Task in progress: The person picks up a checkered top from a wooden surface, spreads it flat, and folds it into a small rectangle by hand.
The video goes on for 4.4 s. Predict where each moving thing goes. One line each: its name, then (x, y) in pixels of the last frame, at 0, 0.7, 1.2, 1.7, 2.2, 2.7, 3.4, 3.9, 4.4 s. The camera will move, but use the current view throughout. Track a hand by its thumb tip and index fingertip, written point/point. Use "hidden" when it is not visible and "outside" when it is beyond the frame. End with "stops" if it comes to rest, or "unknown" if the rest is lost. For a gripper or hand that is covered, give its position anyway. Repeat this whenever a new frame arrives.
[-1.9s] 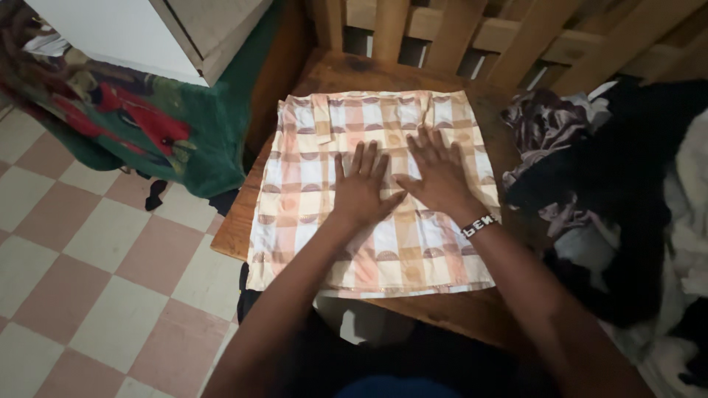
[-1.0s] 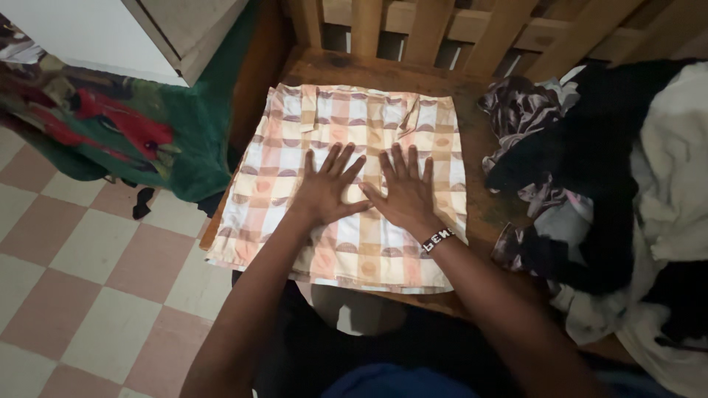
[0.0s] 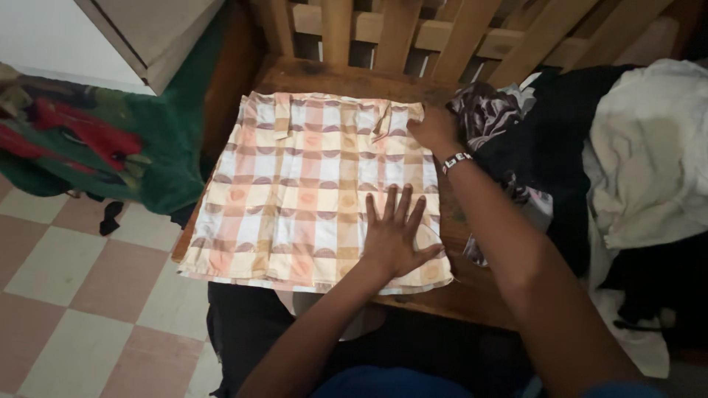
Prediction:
checkered peach and white top: (324, 190) (328, 197) (325, 199) (310, 203) (295, 207) (292, 209) (295, 206) (304, 205) (297, 202)
left hand: (442, 248)/(419, 195) (461, 295)/(443, 241) (437, 279)/(438, 254) (362, 278)/(373, 260) (310, 290)/(324, 286) (298, 293)/(304, 286) (296, 287)/(300, 303) (293, 284)/(287, 285) (372, 235)/(364, 207)
right hand: (409, 121)/(419, 105) (422, 113)/(431, 120) (427, 109)/(433, 115) (415, 84)/(411, 85) (359, 90)/(361, 91) (335, 103)/(338, 111) (372, 112)/(384, 102) (388, 116)/(393, 108) (347, 145)/(347, 115)

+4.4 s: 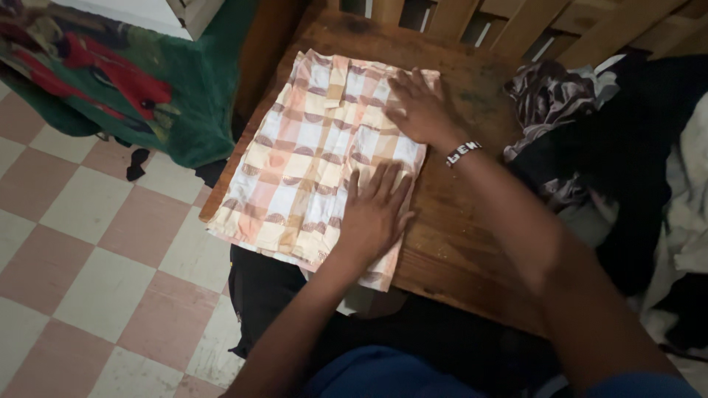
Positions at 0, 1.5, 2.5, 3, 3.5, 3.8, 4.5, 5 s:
checkered peach and white top: (332, 166) (357, 171) stops
left hand: (408, 211)/(403, 180) (448, 229)/(421, 178) (453, 225)/(424, 174) (453, 234)/(423, 183) (449, 239)/(424, 188) (449, 237)/(424, 186) (438, 237)/(410, 190) (283, 216)/(256, 198)
right hand: (387, 110)/(391, 77) (387, 124)/(392, 86) (391, 147)/(400, 110) (388, 150)/(399, 113) (386, 144)/(399, 107) (382, 115)/(403, 79) (369, 93)/(394, 54) (276, 84)/(295, 59)

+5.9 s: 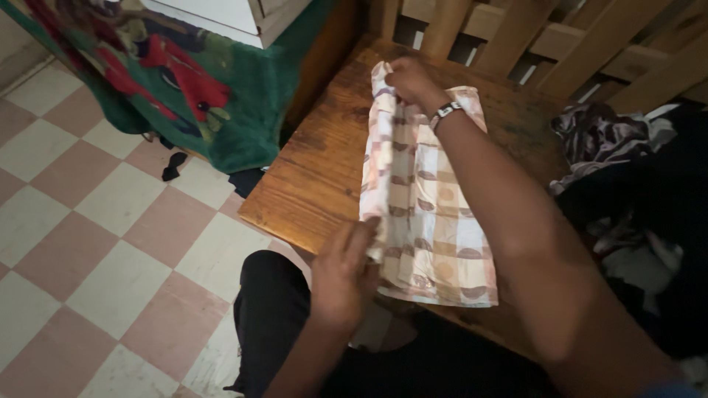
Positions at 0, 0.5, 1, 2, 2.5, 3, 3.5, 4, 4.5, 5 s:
checkered peach and white top: (426, 190) (442, 187) (449, 190) stops
left hand: (366, 260)/(377, 220) (464, 282)/(475, 262) (477, 296)/(490, 273) (494, 299)/(498, 268) (493, 245)/(471, 198) (492, 242)/(467, 192) (496, 243)/(471, 193) (499, 247)/(471, 197) (496, 248)/(468, 196) (494, 249)/(465, 196)
right hand: (386, 79)/(385, 78) (442, 86)/(441, 87) (455, 95)/(453, 98) (469, 101)/(470, 104) (417, 127)/(423, 94) (408, 111)/(417, 82) (418, 88)/(422, 71) (427, 174)/(413, 145) (424, 143)/(426, 109) (423, 122)/(427, 88)

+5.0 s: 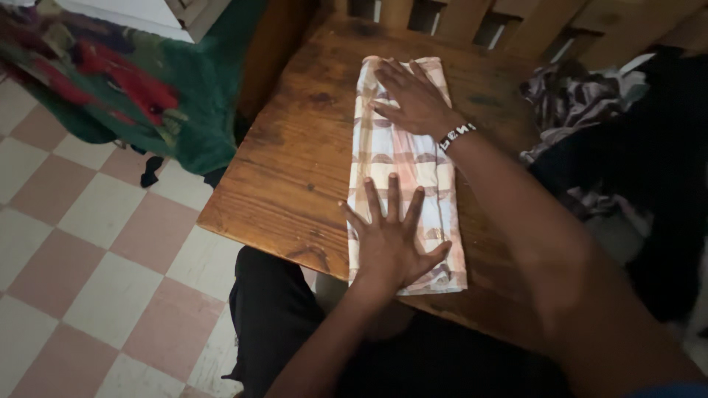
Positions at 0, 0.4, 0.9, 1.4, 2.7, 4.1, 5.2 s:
checkered peach and white top: (405, 172) (405, 172) (405, 172) (405, 172) (405, 172) (405, 172) (398, 209)
left hand: (448, 245)/(418, 189) (447, 250)/(419, 188) (438, 203)/(418, 153) (427, 205)/(407, 158) (412, 206)/(397, 156) (388, 275)/(377, 218) (348, 314)/(376, 285)
right hand: (376, 108)/(378, 70) (399, 264)/(376, 231) outside (400, 159)/(399, 132) (406, 249)/(417, 198) (398, 252)/(417, 204) (430, 320)/(420, 301)

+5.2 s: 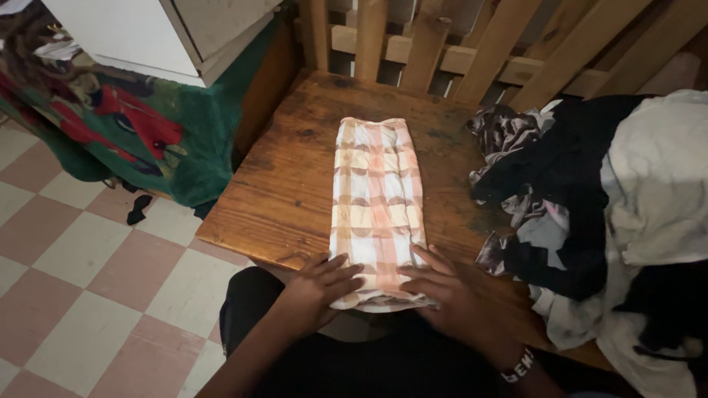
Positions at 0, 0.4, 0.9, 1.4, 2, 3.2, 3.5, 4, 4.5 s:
checkered peach and white top: (378, 212) (381, 218) (380, 203) (381, 198) (383, 198) (384, 221) (383, 199) stops
left hand: (337, 310)/(361, 280) (351, 300)/(364, 279) (350, 231)/(362, 240) (350, 214)/(358, 218) (353, 212)/(348, 204) (355, 224)/(365, 218) (354, 163)/(359, 159) (353, 159)/(347, 158) (354, 173)/(341, 168)
right hand: (411, 307)/(401, 289) (426, 297)/(413, 280) (414, 243)/(410, 229) (415, 216)/(406, 214) (416, 214)/(411, 209) (422, 228)/(417, 222) (413, 158)/(406, 156) (407, 162)/(409, 160) (396, 169)/(401, 169)

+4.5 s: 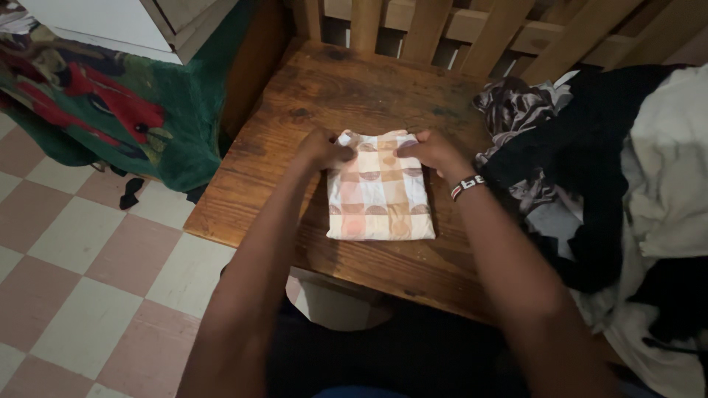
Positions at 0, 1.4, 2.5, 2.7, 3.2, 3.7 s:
left hand: (351, 158)/(336, 152) (375, 181)/(358, 143) (337, 134)/(331, 138) (334, 133)/(329, 135) (377, 174)/(370, 144) (381, 200)/(362, 163)
right hand: (395, 152)/(400, 152) (373, 178)/(380, 147) (411, 149)/(420, 142) (409, 153)/(416, 145) (370, 158)/(376, 134) (366, 163)/(373, 136)

